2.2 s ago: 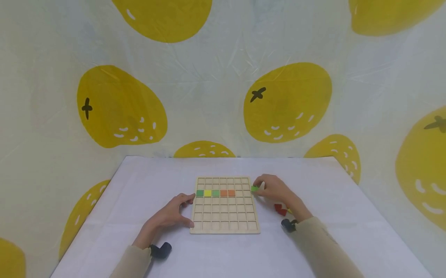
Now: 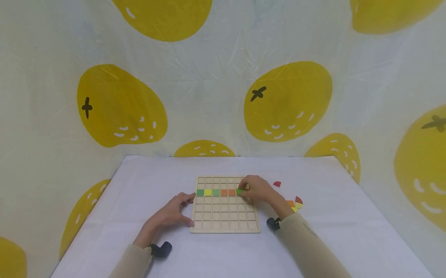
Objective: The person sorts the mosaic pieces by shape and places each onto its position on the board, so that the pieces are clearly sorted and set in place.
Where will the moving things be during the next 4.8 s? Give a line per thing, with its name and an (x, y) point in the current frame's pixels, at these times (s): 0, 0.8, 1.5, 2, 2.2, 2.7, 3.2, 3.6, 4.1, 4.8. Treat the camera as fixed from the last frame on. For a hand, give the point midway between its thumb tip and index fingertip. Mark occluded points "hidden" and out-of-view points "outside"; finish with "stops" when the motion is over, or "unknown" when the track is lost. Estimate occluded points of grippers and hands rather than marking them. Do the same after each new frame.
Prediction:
right hand: (243, 194) (243, 193) (243, 193) (252, 193) (258, 192) (277, 193) (290, 199) (292, 203) stops

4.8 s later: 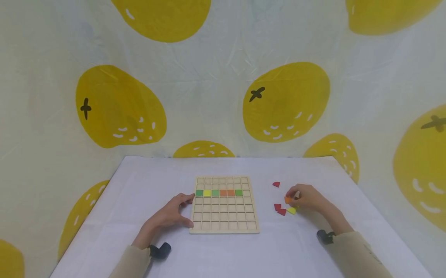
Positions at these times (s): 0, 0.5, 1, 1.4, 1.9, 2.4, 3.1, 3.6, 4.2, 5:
orange square tile: (288, 200) (287, 199) (284, 195) (280, 195) (274, 194) (267, 191) (259, 191) (251, 190) (245, 191) (246, 192)
right hand: (292, 202) (292, 202) (288, 198) (283, 198) (277, 196) (272, 193) (263, 192) (254, 192) (248, 193) (249, 194)

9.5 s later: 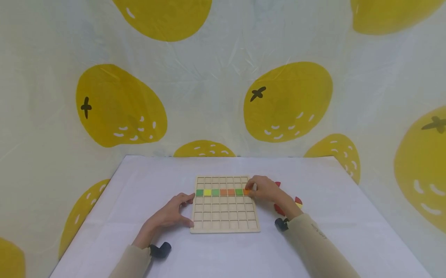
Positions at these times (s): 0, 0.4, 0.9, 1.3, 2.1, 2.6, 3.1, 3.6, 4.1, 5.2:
right hand: (251, 193) (251, 193) (251, 194) (251, 194) (281, 185) (295, 193) (300, 201) (301, 198) (299, 199) (297, 197)

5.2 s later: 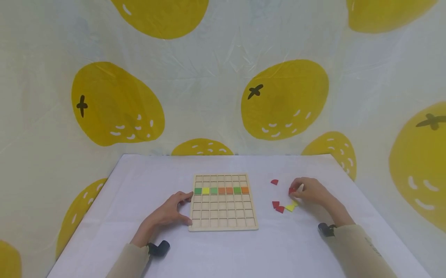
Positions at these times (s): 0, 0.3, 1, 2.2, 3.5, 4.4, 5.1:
red quarter-circle tile: (292, 190) (286, 189) (271, 186) (246, 185) (213, 191) (199, 196) (197, 197)
right hand: (295, 195) (289, 193) (274, 190) (249, 189) (216, 195) (202, 199) (201, 198)

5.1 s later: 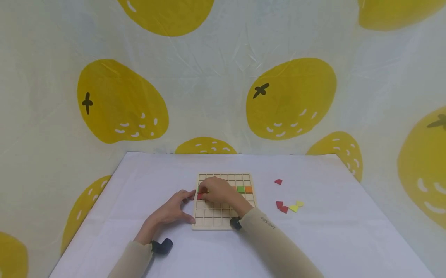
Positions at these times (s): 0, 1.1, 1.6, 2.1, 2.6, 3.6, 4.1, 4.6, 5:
right hand: (204, 197) (204, 197) (204, 198) (205, 197) (222, 190) (276, 182) (283, 185) (281, 188) (280, 189)

